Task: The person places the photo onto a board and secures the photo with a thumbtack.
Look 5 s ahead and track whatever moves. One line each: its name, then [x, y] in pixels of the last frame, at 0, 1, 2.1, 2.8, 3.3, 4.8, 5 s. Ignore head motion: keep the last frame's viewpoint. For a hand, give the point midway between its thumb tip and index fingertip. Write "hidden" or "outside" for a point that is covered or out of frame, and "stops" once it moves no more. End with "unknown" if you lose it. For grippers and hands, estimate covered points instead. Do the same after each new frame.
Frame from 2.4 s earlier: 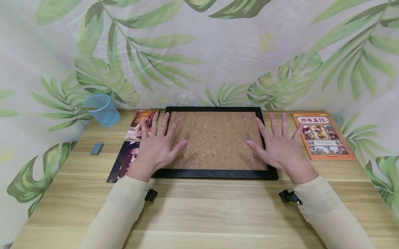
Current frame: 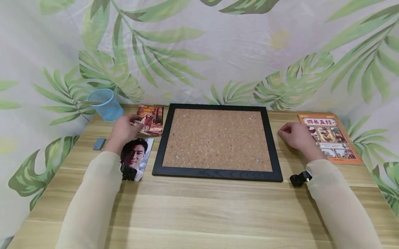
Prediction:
dog photo: [150, 121] [167, 127] [195, 136] stops
small metal thumbtack: [279, 133] [279, 130] [251, 130] [220, 128] [205, 123] [198, 120] [198, 120]
left hand: [135, 120] [150, 125] [181, 133] stops
right hand: [271, 132] [269, 128] [243, 130] [213, 126] [198, 123] [191, 120] [192, 120]

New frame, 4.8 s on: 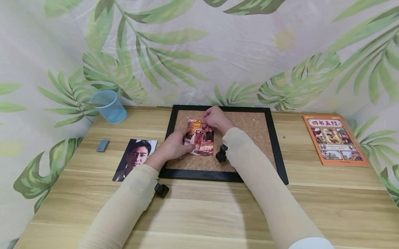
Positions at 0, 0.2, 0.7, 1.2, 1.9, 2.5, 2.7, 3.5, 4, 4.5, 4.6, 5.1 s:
dog photo: [200, 137] [200, 137] [201, 136] [204, 136] [211, 134] stops
portrait photo of a man: [136, 160] [136, 160] [136, 160] [136, 160] [136, 160] [139, 160] [139, 160] [134, 157] [135, 154] [144, 152] [150, 151] [179, 146]
left hand: [187, 136] [187, 136] [187, 136] [184, 137] [163, 135] [132, 150] [129, 154] [120, 148] [119, 143] [129, 141] [133, 140] [158, 138]
right hand: [195, 121] [195, 122] [196, 121] [198, 119] [226, 123] [261, 131] [269, 132] [279, 137] stops

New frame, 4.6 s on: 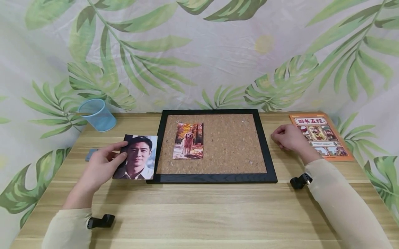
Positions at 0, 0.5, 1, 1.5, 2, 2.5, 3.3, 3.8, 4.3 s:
portrait photo of a man: [137, 157] [164, 151] [194, 146] [216, 142] [224, 141] [228, 140] [229, 140] [229, 140] hidden
small metal thumbtack: [271, 137] [273, 135] [271, 137] [269, 137] [263, 140] [258, 138] [238, 127] [229, 125] [227, 124]
left hand: [122, 147] [147, 143] [177, 140] [198, 137] [208, 134] [212, 135] stops
right hand: [264, 136] [264, 135] [263, 136] [261, 137] [255, 138] [250, 137] [230, 126] [221, 123] [219, 122]

